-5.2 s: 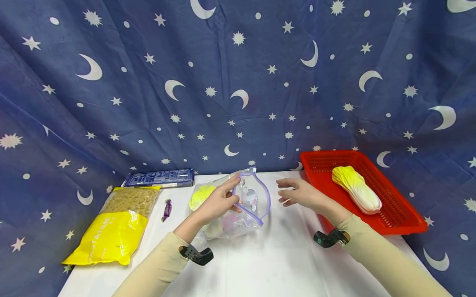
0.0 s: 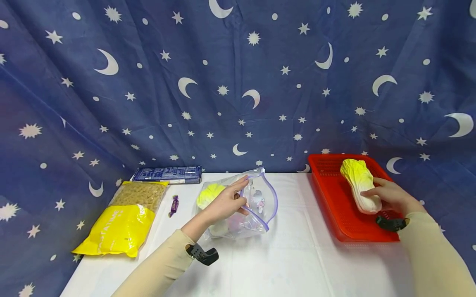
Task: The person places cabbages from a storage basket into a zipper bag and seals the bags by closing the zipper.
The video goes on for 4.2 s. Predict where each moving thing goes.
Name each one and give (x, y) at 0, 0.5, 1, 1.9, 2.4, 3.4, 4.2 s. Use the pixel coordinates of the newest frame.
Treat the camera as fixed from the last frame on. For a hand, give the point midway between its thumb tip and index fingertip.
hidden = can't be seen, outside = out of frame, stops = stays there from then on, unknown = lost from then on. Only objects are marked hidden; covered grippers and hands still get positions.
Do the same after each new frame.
yellow and white napa cabbage: (361, 186) (348, 170) (326, 168) (292, 193) (285, 204) (282, 206) (275, 203)
right hand: (365, 185) (353, 172) (333, 171) (298, 195) (290, 204) (287, 202) (275, 198)

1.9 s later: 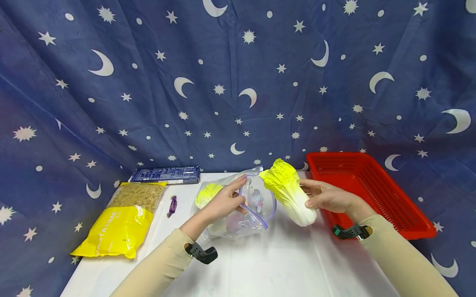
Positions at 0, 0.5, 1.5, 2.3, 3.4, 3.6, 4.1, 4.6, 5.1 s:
yellow and white napa cabbage: (289, 192) (282, 203) (280, 205) (273, 202) (265, 193) (265, 192) (262, 193) stops
right hand: (296, 194) (288, 203) (284, 201) (273, 197) (272, 191) (271, 189) (266, 193) (268, 195) (266, 198)

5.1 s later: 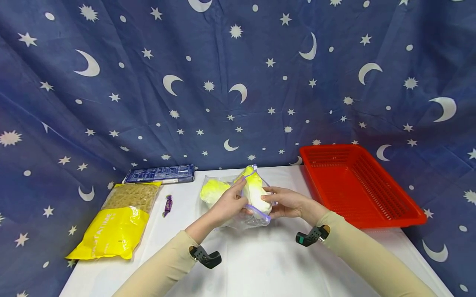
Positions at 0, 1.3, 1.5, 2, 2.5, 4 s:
yellow and white napa cabbage: (255, 191) (253, 196) (253, 196) (251, 194) (244, 188) (239, 173)
clear zipper bag with purple seal: (235, 200) (237, 201) (238, 201) (237, 200) (233, 199) (234, 186)
left hand: (246, 190) (243, 188) (243, 188) (240, 186) (231, 181) (215, 161)
right hand: (260, 194) (269, 188) (273, 197) (268, 199) (262, 188) (258, 161)

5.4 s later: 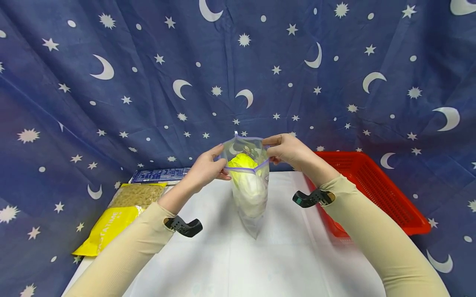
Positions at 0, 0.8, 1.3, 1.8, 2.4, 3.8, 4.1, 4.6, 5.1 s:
yellow and white napa cabbage: (246, 177) (247, 181) (248, 183) (248, 183) (249, 186) (250, 187) (251, 185) stops
left hand: (224, 153) (229, 157) (231, 160) (230, 160) (232, 156) (228, 147) (220, 147) (213, 151) (209, 155)
right hand: (262, 150) (262, 154) (260, 155) (261, 155) (256, 187) (272, 186) (280, 184) (286, 164) (287, 155)

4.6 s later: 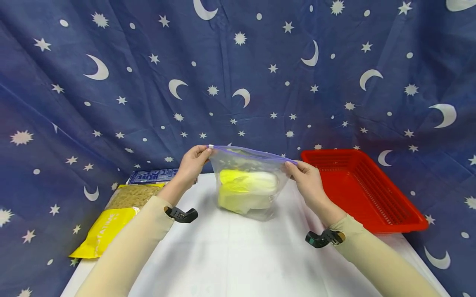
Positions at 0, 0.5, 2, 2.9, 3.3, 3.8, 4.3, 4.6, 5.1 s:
yellow and white napa cabbage: (248, 181) (249, 181) (252, 188) stops
left hand: (211, 150) (207, 155) (209, 164) (213, 167) (212, 167) (213, 166) stops
right hand: (284, 163) (285, 154) (289, 158) (283, 138) (234, 149) (214, 161) stops

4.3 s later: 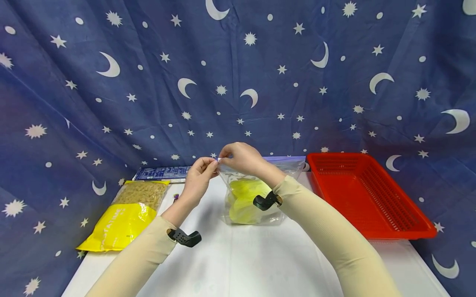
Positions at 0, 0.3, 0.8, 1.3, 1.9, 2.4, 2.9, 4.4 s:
right hand: (219, 161) (219, 163) (222, 163) (221, 163) (231, 161) (233, 164) (235, 165) (248, 164)

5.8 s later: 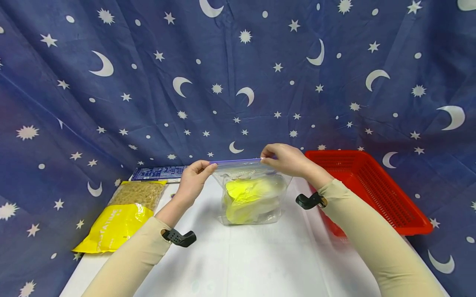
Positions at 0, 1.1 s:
right hand: (261, 162) (271, 161)

